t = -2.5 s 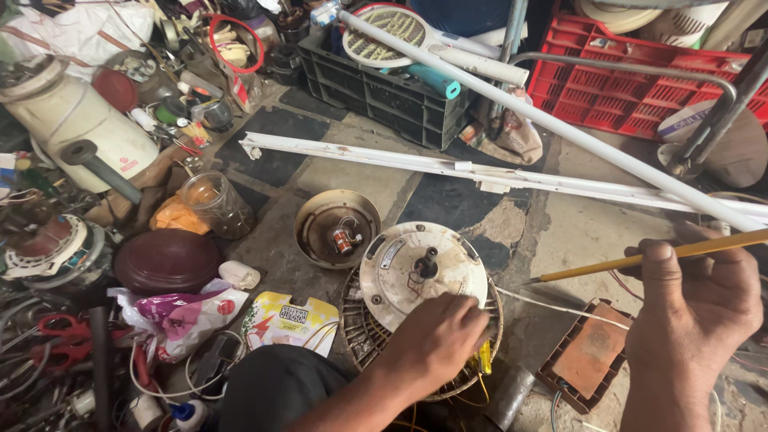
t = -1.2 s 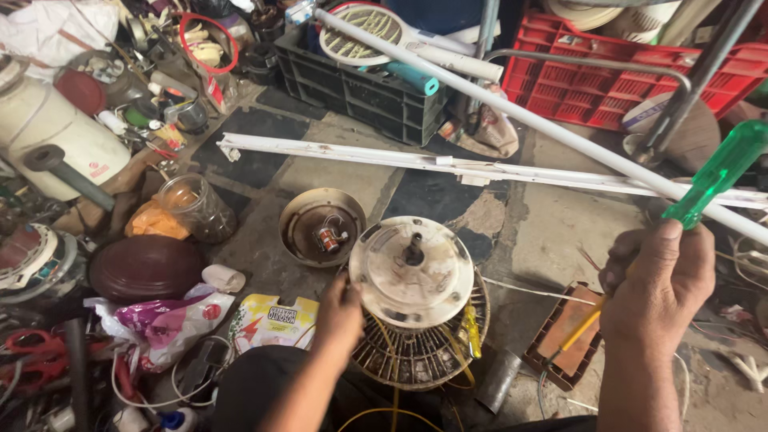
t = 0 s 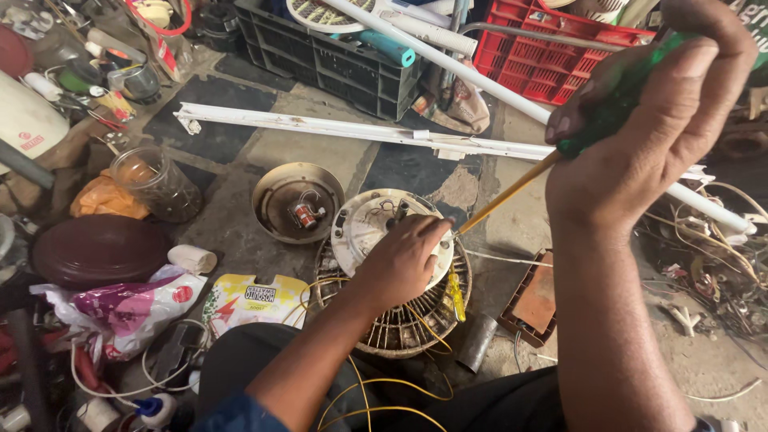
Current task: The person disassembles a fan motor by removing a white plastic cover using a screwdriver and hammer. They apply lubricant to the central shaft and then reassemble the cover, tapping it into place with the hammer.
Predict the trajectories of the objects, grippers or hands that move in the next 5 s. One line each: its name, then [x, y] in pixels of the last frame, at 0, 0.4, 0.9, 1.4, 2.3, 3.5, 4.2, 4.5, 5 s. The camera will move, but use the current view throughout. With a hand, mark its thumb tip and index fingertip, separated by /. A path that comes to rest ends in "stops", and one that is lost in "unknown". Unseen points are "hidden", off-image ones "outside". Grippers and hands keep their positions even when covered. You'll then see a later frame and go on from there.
long green-handled screwdriver: [554, 157] [539, 153] [554, 140] [562, 136] [537, 132] [547, 118] [535, 124] [547, 123] [545, 121]
left hand: [433, 251]/[449, 217] [436, 256]/[449, 225] [450, 238]/[449, 228] [447, 238]/[448, 237] [459, 239]/[450, 229] [443, 249]/[451, 202] [440, 251]/[440, 218] stops
right hand: [690, 82]/[658, 47] [668, 69]/[608, 68] [707, 24]/[623, 59] [651, 46]/[631, 92] [653, 3]/[595, 58] [498, 167]/[508, 150] [485, 184]/[493, 164] [492, 178]/[500, 159] [497, 171]/[503, 157]

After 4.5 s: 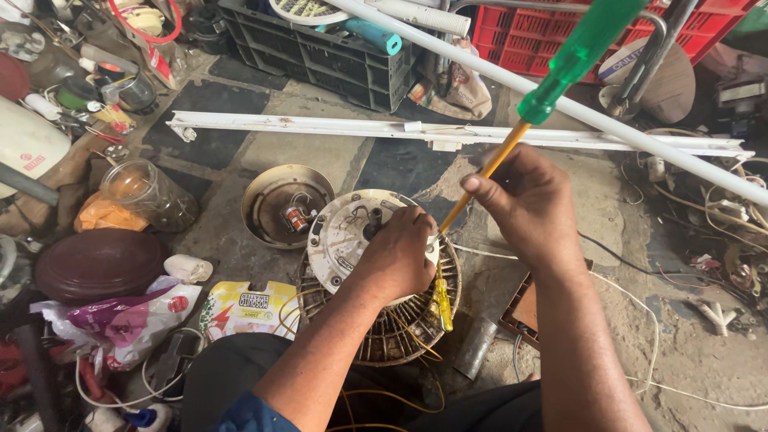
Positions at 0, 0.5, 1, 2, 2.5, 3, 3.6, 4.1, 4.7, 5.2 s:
fan motor with white cover: [372, 244] [371, 243] [371, 244] [370, 247] [370, 246] [373, 251] [373, 251] [376, 255] [359, 263] [386, 262]
long green-handled screwdriver: [523, 125] [523, 122] [529, 116] [618, 115] [607, 118] [525, 208] [482, 243] [469, 228] stops
left hand: [426, 261]/[425, 225] [426, 260]/[425, 229] [422, 253]/[427, 230] [430, 246]/[427, 233] [416, 243]/[423, 238] [306, 208]/[299, 198] [310, 223]/[309, 218] [336, 236]/[342, 217] [362, 256]/[356, 224] [390, 267]/[384, 232]
right hand: [466, 187]/[476, 165] [472, 179]/[480, 162] [480, 177]/[485, 160] [566, 158]/[576, 137] [560, 159]/[568, 141] [515, 198]/[527, 187] [481, 214]/[483, 228] [439, 221]/[449, 220] [439, 301]/[444, 275] [414, 296]/[426, 280]

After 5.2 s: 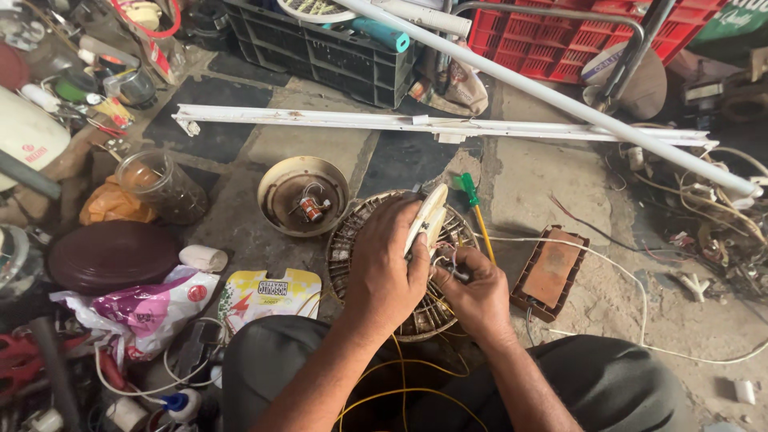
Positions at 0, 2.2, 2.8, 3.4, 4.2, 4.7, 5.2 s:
fan motor with white cover: [420, 230] hidden [406, 230] [401, 236] [394, 237] [390, 241] [410, 218]
steel hammer: hidden hidden hidden [198, 302] outside [409, 402] outside
left hand: [422, 236]/[416, 203] [378, 249]/[357, 223] [210, 313]/[201, 310] [156, 266]/[111, 239] [325, 384]/[301, 350] [418, 386]/[407, 362] [419, 220]/[395, 168]

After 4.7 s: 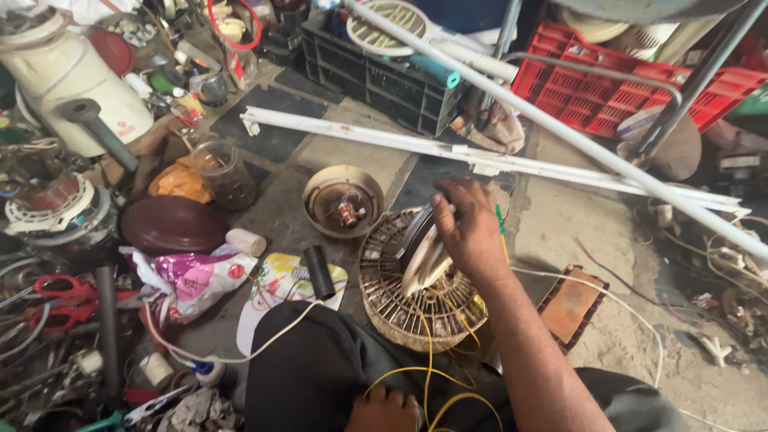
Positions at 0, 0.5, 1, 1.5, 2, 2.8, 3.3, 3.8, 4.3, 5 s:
fan motor with white cover: [426, 250] [448, 229] [423, 236] [443, 233] [427, 228] [432, 232] [424, 232] [419, 234] [421, 235] [432, 233]
steel hammer: [414, 414] [399, 431] [399, 429] [441, 412] [481, 370] [547, 301] [564, 313] [583, 310] [585, 306] [522, 309]
left hand: [424, 404]/[415, 379] [453, 238]/[439, 189] [413, 227]/[403, 189] [456, 215]/[449, 176] [421, 196]/[421, 169] [428, 206]/[430, 176] [418, 207]/[419, 176] [407, 209]/[406, 178] [413, 212]/[410, 179] [433, 213]/[433, 178]
right hand: [434, 199]/[439, 182] [474, 209]/[480, 176] outside outside/[411, 428] unknown

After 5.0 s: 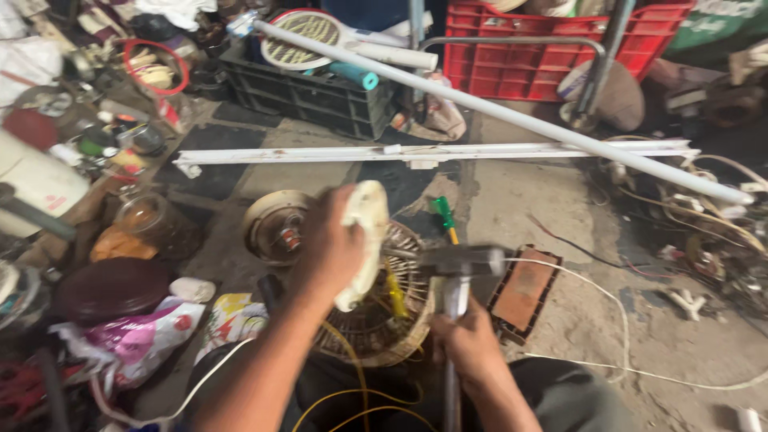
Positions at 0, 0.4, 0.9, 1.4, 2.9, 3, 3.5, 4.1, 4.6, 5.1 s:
fan motor with white cover: [359, 245] [349, 249] [345, 250] [347, 252] [341, 256] [342, 255] [342, 255] [348, 250] [353, 246] [351, 244]
steel hammer: [456, 306] [506, 304] [513, 297] [510, 300] [510, 290] [523, 290] [536, 289] [476, 288] [513, 291] [524, 291]
left hand: [355, 224]/[348, 189] [335, 230]/[324, 195] [326, 233]/[316, 202] [327, 236]/[316, 202] [316, 236]/[296, 211] [324, 236]/[303, 207] [328, 236]/[310, 202] [332, 232]/[326, 203] [348, 228]/[344, 212] [340, 229]/[336, 218]
right hand: [437, 312]/[443, 304] [477, 298]/[483, 295] [483, 289]/[488, 289] [485, 287]/[496, 284] [489, 279]/[495, 273] [491, 281]/[498, 280] [505, 279]/[510, 275] [457, 291]/[462, 280] [485, 287]/[488, 286] [494, 279]/[497, 279]

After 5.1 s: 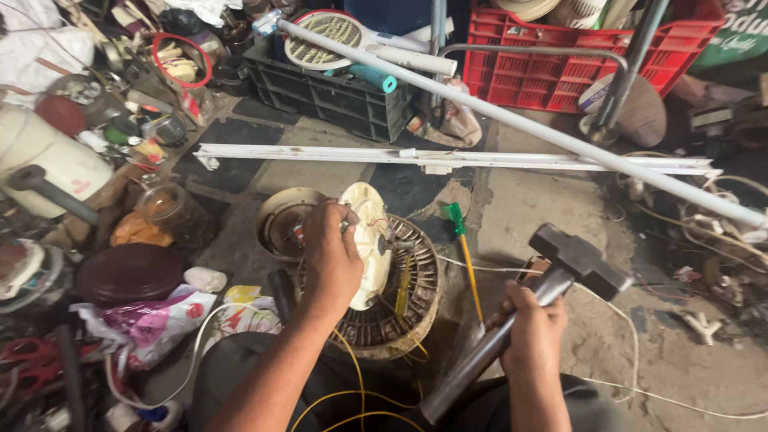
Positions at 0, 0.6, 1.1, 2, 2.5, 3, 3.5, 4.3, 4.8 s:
fan motor with white cover: [362, 245] [365, 245] [387, 235] [417, 255] [423, 259] [458, 273] [463, 275] [437, 265] [391, 249]
steel hammer: [534, 304] [512, 309] [464, 338] [425, 351] stops
left hand: [352, 230]/[349, 218] [358, 237]/[351, 229] [380, 239]/[372, 234] [374, 247]/[365, 215] [406, 275]/[384, 232] [455, 319]/[410, 234] [466, 323]/[415, 239] [413, 293]/[397, 238] [354, 260]/[372, 231]
right hand: [503, 289]/[506, 289] [494, 292]/[500, 291] [457, 327]/[470, 303] [437, 267]/[440, 255] [443, 277]/[443, 260] [477, 262]/[460, 252] [488, 261]/[468, 253] [468, 273]/[460, 261] [431, 265]/[438, 267]

